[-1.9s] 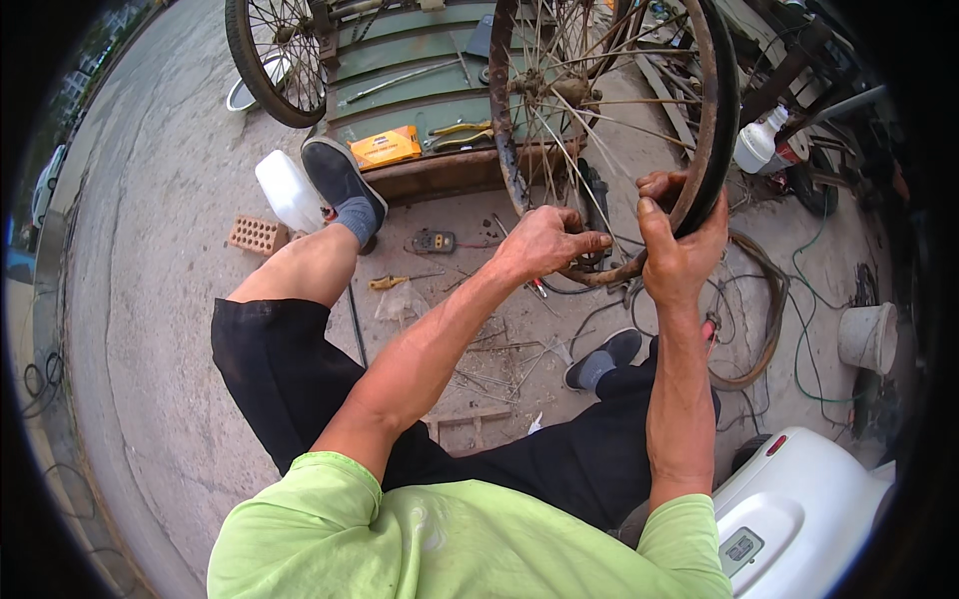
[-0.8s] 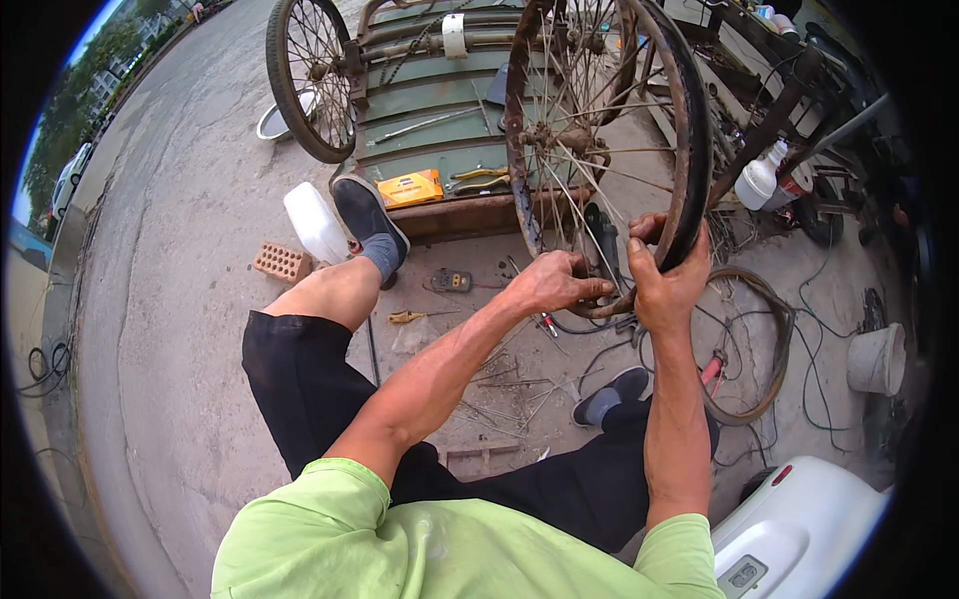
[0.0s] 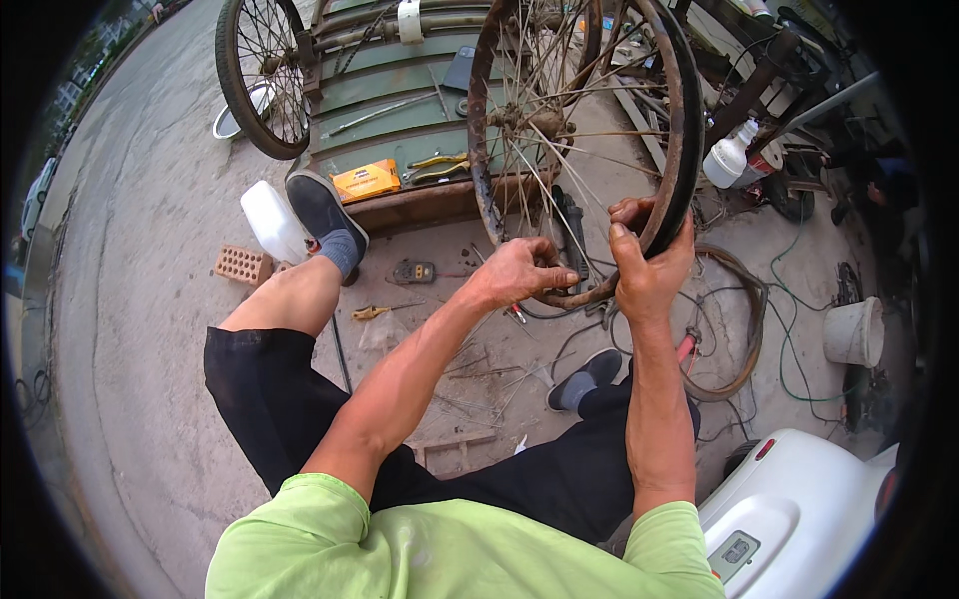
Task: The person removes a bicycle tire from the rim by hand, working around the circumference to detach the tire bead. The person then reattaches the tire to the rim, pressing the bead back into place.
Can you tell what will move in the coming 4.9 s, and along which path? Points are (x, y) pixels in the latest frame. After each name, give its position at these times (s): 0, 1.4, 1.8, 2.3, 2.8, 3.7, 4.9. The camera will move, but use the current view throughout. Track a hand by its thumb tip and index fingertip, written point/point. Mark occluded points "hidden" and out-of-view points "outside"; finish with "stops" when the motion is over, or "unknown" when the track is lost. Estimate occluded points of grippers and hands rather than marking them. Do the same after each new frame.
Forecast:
small metal spoke wrench: (566, 280) (551, 270) (535, 260) (551, 267) (567, 274) hidden hidden
left hand: (572, 278)/(558, 268) (556, 278)/(546, 274) (540, 268)/(527, 256) (550, 266)/(557, 250) (555, 273)/(559, 264) (586, 276)/(575, 260) (580, 280)/(566, 270)
right hand: (616, 226)/(641, 201) (659, 202)/(683, 161) (639, 198)/(665, 160) (638, 212)/(665, 175) (633, 214)/(660, 178) stops

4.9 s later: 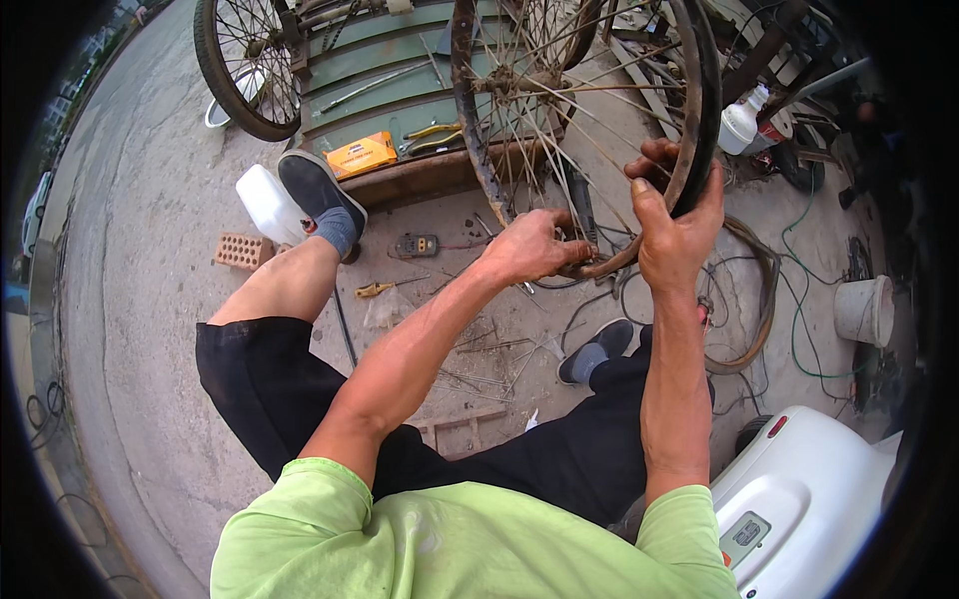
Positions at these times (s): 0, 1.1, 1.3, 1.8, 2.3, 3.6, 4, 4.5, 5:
rusty spoked bicycle wheel: (569, 93) (566, 91) (565, 93) (566, 96) (565, 94) (564, 96) (552, 96) (550, 95) (558, 95)
left hand: (588, 250)/(573, 240) (578, 246)/(586, 234) (586, 252)/(577, 238) (585, 237)/(563, 240) (568, 236)/(567, 226) (596, 244)/(593, 237) (603, 236)/(582, 249) (591, 218)/(600, 242) (590, 215)/(606, 237)
right hand: (640, 182)/(668, 140) (634, 184)/(663, 145) (633, 187)/(664, 147) (634, 187)/(662, 145) (637, 187)/(663, 147) (639, 191)/(665, 151) (628, 195)/(651, 153) (627, 194)/(652, 151) (637, 191)/(665, 149)

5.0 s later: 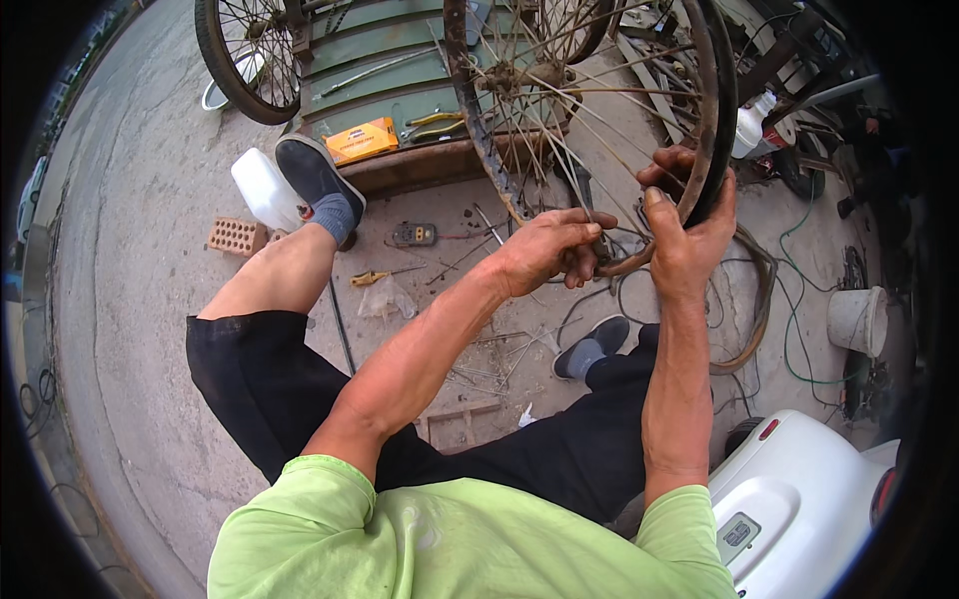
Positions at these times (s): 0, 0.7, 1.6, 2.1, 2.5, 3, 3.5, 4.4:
rusty spoked bicycle wheel: (574, 88) (574, 87) (577, 89) (579, 90) (587, 97) (595, 96) (590, 89) (582, 98)
small metal spoke wrench: (601, 247) (601, 250) (603, 246) (595, 244) (578, 234) (559, 225) (543, 217) (601, 244)
left hand: (600, 212)/(613, 235) (611, 237)/(596, 243) (606, 228)/(614, 227) (607, 218)/(597, 237) (604, 231)/(590, 238) (589, 226)/(575, 231) (540, 211)/(543, 204) (596, 232)/(604, 227)
right hand: (651, 191)/(682, 150) (649, 194)/(680, 153) (653, 193)/(683, 152) (648, 193)/(680, 155) (672, 180)/(702, 143) (692, 172)/(720, 133) (680, 174)/(710, 140) (658, 184)/(690, 145)

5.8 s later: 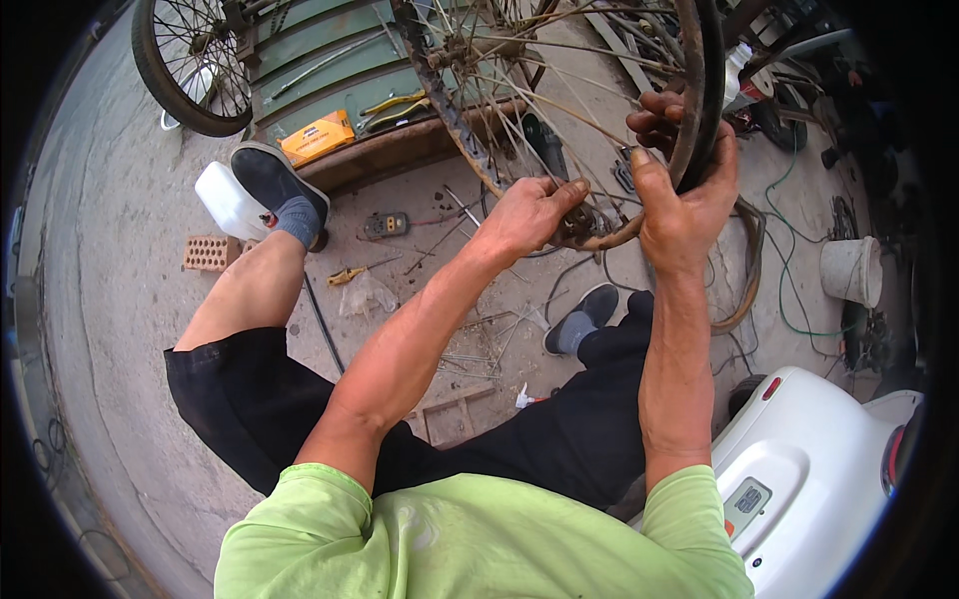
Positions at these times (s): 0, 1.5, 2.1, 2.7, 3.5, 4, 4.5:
rusty spoked bicycle wheel: (539, 60) (540, 59) (537, 61) (548, 60) (539, 58) (530, 55) (521, 35)
left hand: (584, 184)/(576, 216) (585, 204)/(593, 208) (579, 189)/(587, 205) (589, 196)/(586, 203) (579, 191)/(585, 202) (583, 194)/(572, 209) (584, 210)/(583, 212)

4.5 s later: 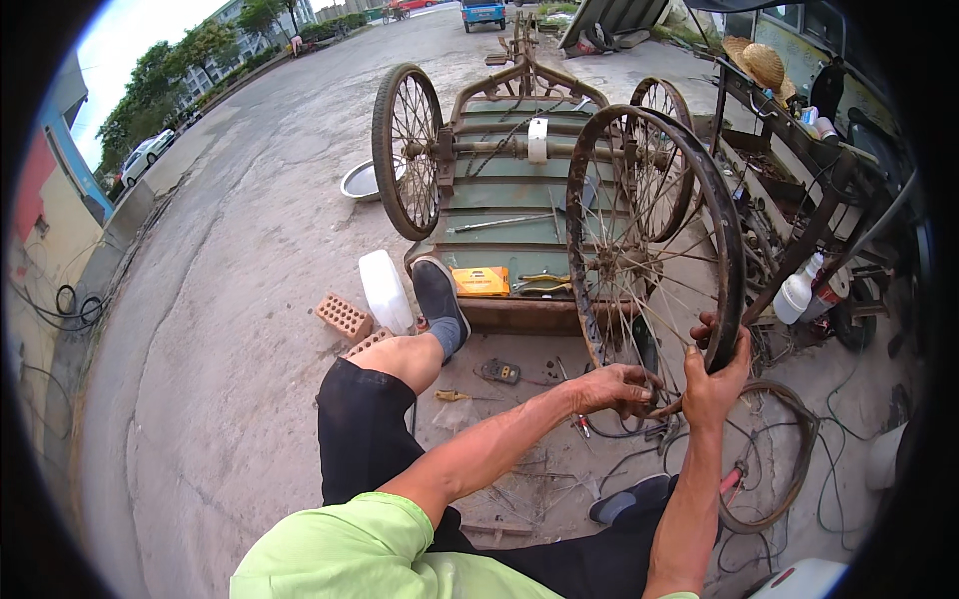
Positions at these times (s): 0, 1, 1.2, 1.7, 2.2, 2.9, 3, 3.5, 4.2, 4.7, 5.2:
rusty spoked bicycle wheel: (644, 261) (644, 264) (647, 264) (644, 265) (652, 266) (660, 269) (660, 274) (665, 283) (661, 284) (663, 281) (656, 278)
left hand: (655, 392)/(655, 395) (656, 385)/(642, 391) (659, 377)/(648, 383) (654, 389)/(644, 392) (657, 384)/(652, 391) (655, 393)/(644, 392) (655, 393)/(644, 394) (658, 394)/(658, 377) (665, 401)/(668, 392) (677, 387)/(659, 399) (669, 385)/(670, 391)
right hand: (692, 352)/(716, 318) (689, 345)/(709, 316) (691, 344)/(711, 317) (687, 346)/(710, 317) (691, 345)/(712, 319) (700, 348)/(724, 323) (701, 349)/(724, 324) (707, 362)/(730, 337) (704, 364)/(727, 340) (705, 362)/(727, 338) (695, 362)/(719, 335)

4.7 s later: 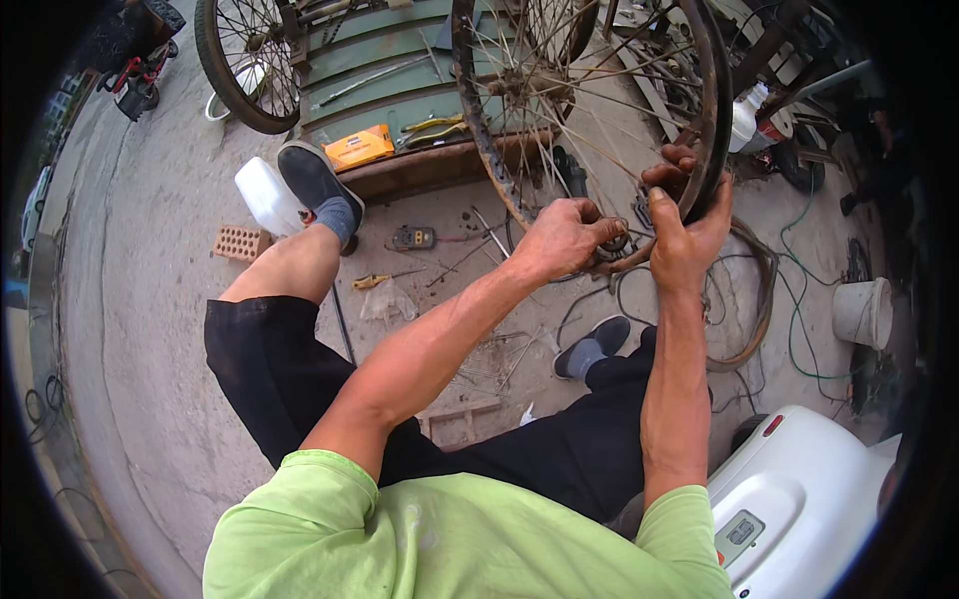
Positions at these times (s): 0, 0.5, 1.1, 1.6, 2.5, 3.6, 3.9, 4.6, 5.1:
rusty spoked bicycle wheel: (577, 91) (566, 88) (560, 79) (562, 80) (558, 80) (580, 85) stops
left hand: (621, 221)/(601, 237) (612, 220)/(613, 226) (609, 219)/(619, 223) (620, 226)/(617, 231) (605, 219)/(593, 235) (609, 222)/(588, 236) (610, 221)/(589, 222) (602, 232)/(594, 237) (605, 228)/(588, 244)
right hand: (658, 189)/(683, 158) (643, 189)/(670, 154) (647, 195)/(672, 161) (640, 193)/(668, 158) (635, 190)/(662, 151) (650, 185)/(674, 157) stops

